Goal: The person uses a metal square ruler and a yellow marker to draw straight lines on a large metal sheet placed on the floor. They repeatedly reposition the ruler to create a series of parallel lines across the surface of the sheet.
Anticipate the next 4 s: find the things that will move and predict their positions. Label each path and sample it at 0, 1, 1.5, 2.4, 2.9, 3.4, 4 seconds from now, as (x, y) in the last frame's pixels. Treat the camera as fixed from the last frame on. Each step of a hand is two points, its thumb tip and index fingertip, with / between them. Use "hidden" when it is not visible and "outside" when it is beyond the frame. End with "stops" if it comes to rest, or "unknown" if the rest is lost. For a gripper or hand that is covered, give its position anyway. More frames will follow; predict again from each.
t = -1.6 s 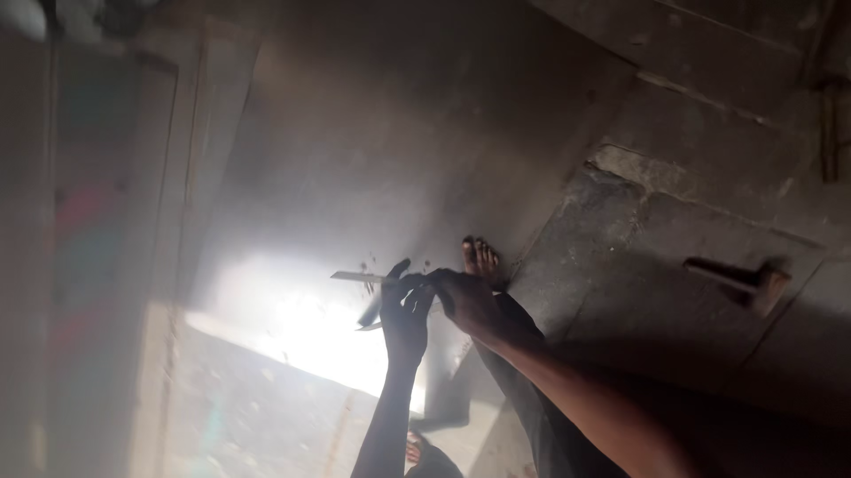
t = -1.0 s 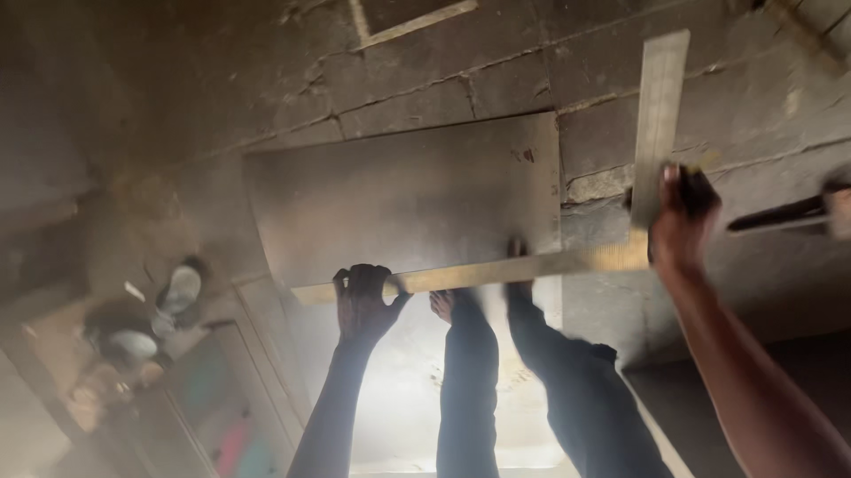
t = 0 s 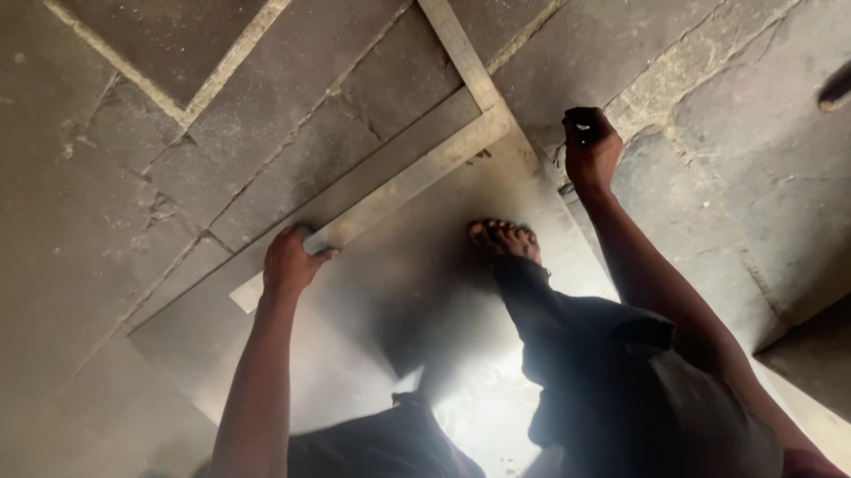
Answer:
L-shaped metal square ruler: (396, 190) (377, 207) (378, 205) (355, 222) (351, 228) (130, 386) (149, 376)
small yellow marker: (582, 127) (379, 261) (299, 313) (238, 322) (248, 314) (259, 306) (270, 329)
left hand: (336, 253)/(313, 234) (334, 257)/(307, 241) (310, 225)/(312, 225) (308, 233)/(308, 229) (300, 256)/(289, 237) (105, 439)/(71, 420) (125, 410)/(95, 401)
right hand: (569, 120)/(571, 112) (405, 148)/(391, 152) (298, 318)/(289, 304) (244, 327)/(244, 322) (342, 306)/(345, 291) (261, 317)/(246, 297) (279, 335)/(267, 330)

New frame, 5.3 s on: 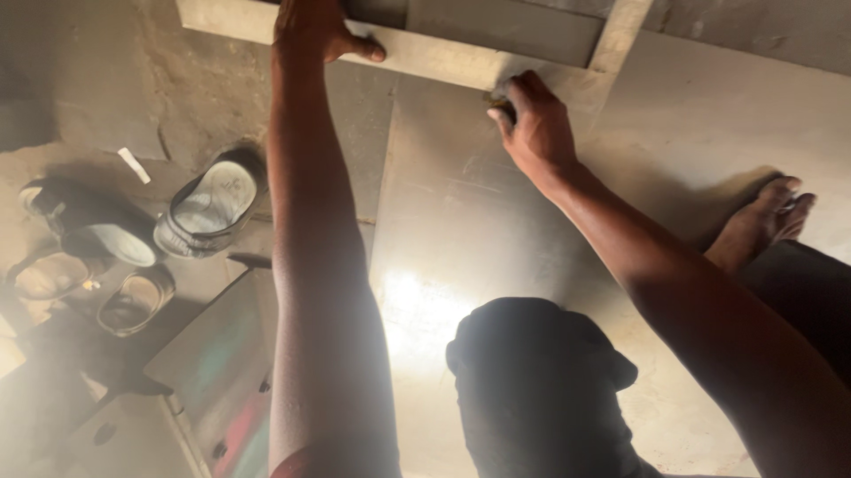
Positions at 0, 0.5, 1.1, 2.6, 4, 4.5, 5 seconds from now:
L-shaped metal square ruler: (432, 57) (424, 60) (421, 62) (418, 56) (482, 185) (460, 214) (489, 184)
small yellow marker: (497, 101) (456, 92) (450, 92) (458, 93) outside outside outside
left hand: (376, 60)/outside (373, 62)/outside (374, 66)/(343, 26) (375, 62)/outside (447, 257)/(407, 252) (463, 268)/(434, 268) (493, 239)/(456, 237)
right hand: (492, 112)/(505, 98) (452, 104)/(464, 88) (456, 100)/(462, 96) (452, 100)/(466, 90) outside outside (665, 11)/outside

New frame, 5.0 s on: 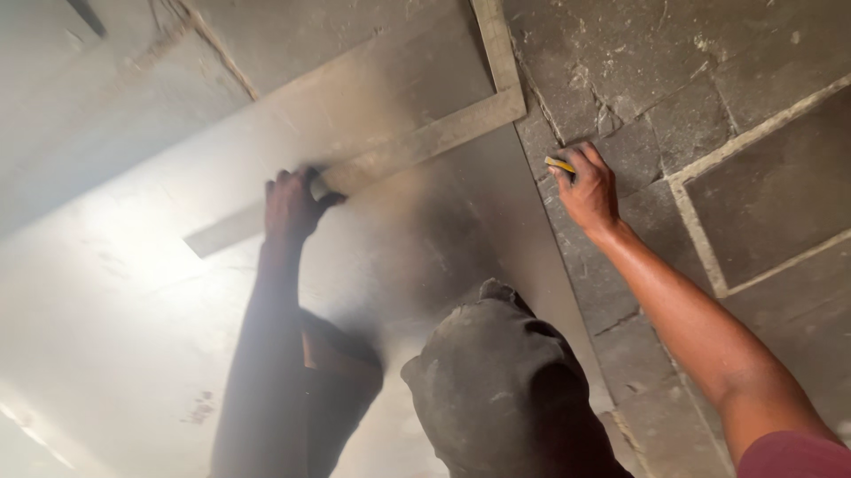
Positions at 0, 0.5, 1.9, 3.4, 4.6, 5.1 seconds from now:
small yellow marker: (560, 165) (542, 145) (510, 131) (496, 136) stops
right hand: (552, 169)/(558, 153) (529, 149)/(534, 138) (503, 135)/(510, 128) (490, 142)/(495, 132) (492, 147)/(500, 139) (491, 137)/(497, 131)

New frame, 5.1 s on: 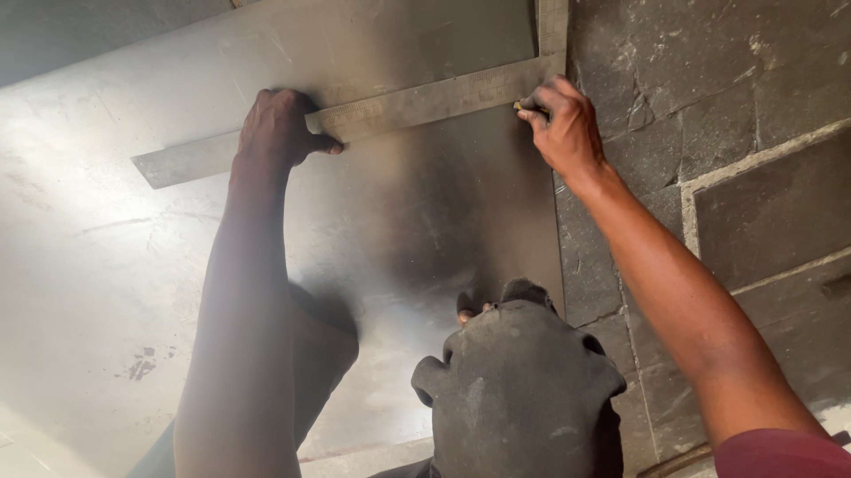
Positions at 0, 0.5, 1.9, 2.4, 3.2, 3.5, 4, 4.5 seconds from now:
L-shaped metal square ruler: (379, 113) (386, 119) (334, 135) stops
small yellow marker: (527, 106) hidden (485, 164) (443, 134) (447, 135) (445, 135) (452, 175) (449, 152)
left hand: (338, 154)/(314, 111) (341, 155)/(319, 114) (259, 180)/(236, 139) stops
right hand: (523, 111)/(532, 106) (516, 163)/(524, 154) (479, 168)/(481, 153) (439, 140)/(442, 129) (441, 143)/(446, 130) (444, 142)/(451, 129) (448, 185)/(450, 171) (445, 158)/(450, 145)

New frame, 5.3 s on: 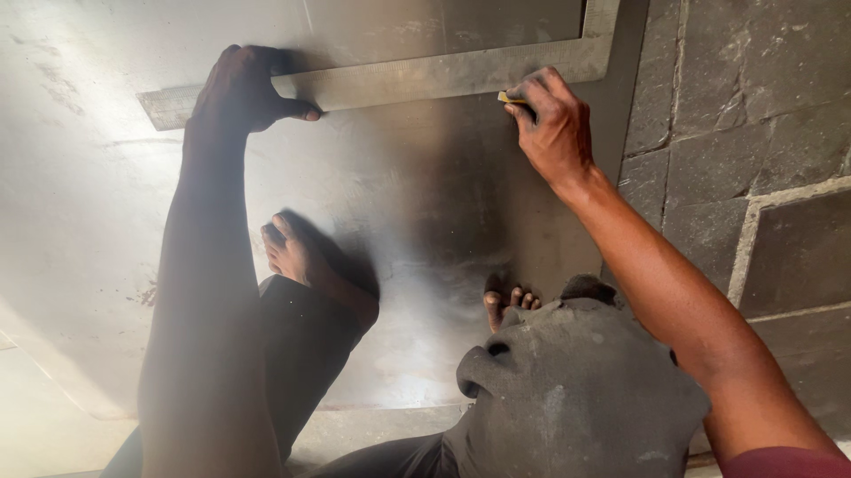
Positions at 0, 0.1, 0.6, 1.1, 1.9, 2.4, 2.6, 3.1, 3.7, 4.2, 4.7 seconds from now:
small yellow marker: (512, 100) (511, 98) (514, 114) (509, 100) (497, 100) (498, 152) (507, 103) (505, 114) (502, 127) (477, 104) (476, 103)
right hand: (508, 105)/(514, 96) (508, 104)/(515, 97) (513, 134)/(521, 120) (509, 109)/(519, 94) (494, 109)/(498, 96) (496, 163)/(504, 147) (498, 111)/(506, 95) (498, 157)/(505, 145) (496, 135)/(501, 120) (473, 112)/(477, 98) (489, 190)/(492, 173)

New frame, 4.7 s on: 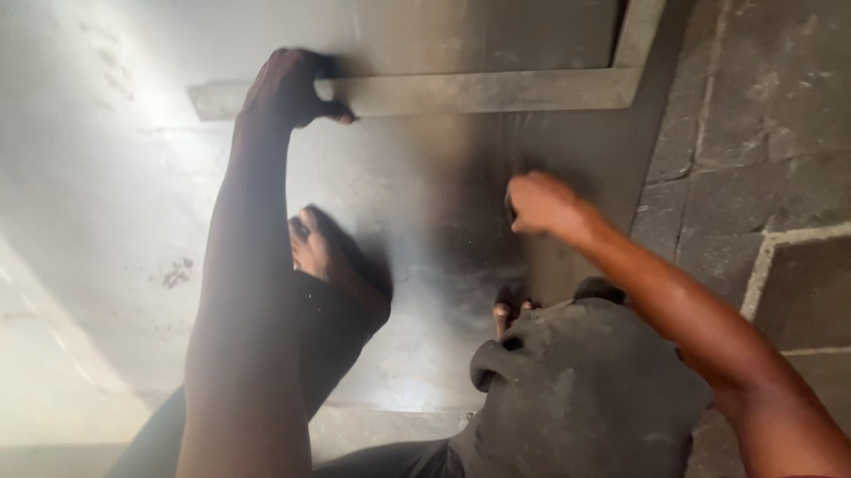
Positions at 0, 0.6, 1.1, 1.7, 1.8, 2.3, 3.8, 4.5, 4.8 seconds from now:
L-shaped metal square ruler: (439, 93) (436, 96) (431, 101) (305, 110) (302, 103) (321, 103) (302, 100) stops
small yellow marker: (503, 123) (501, 122) (474, 193) hidden hidden hidden (406, 139) (406, 133) (408, 132)
left hand: (341, 125)/(330, 81) (343, 130)/(327, 79) (339, 129)/(327, 78) (209, 136)/(194, 85) (210, 133)/(197, 81) (220, 134)/(217, 86) (217, 128)/(205, 79) stops
right hand: (507, 205)/(510, 190) (500, 131)/(506, 123) (465, 204)/(474, 184) (446, 96)/(472, 69) (422, 146)/(443, 122) (427, 155)/(436, 157) (398, 140)/(402, 133) (400, 137)/(404, 126) (403, 135)/(407, 125)

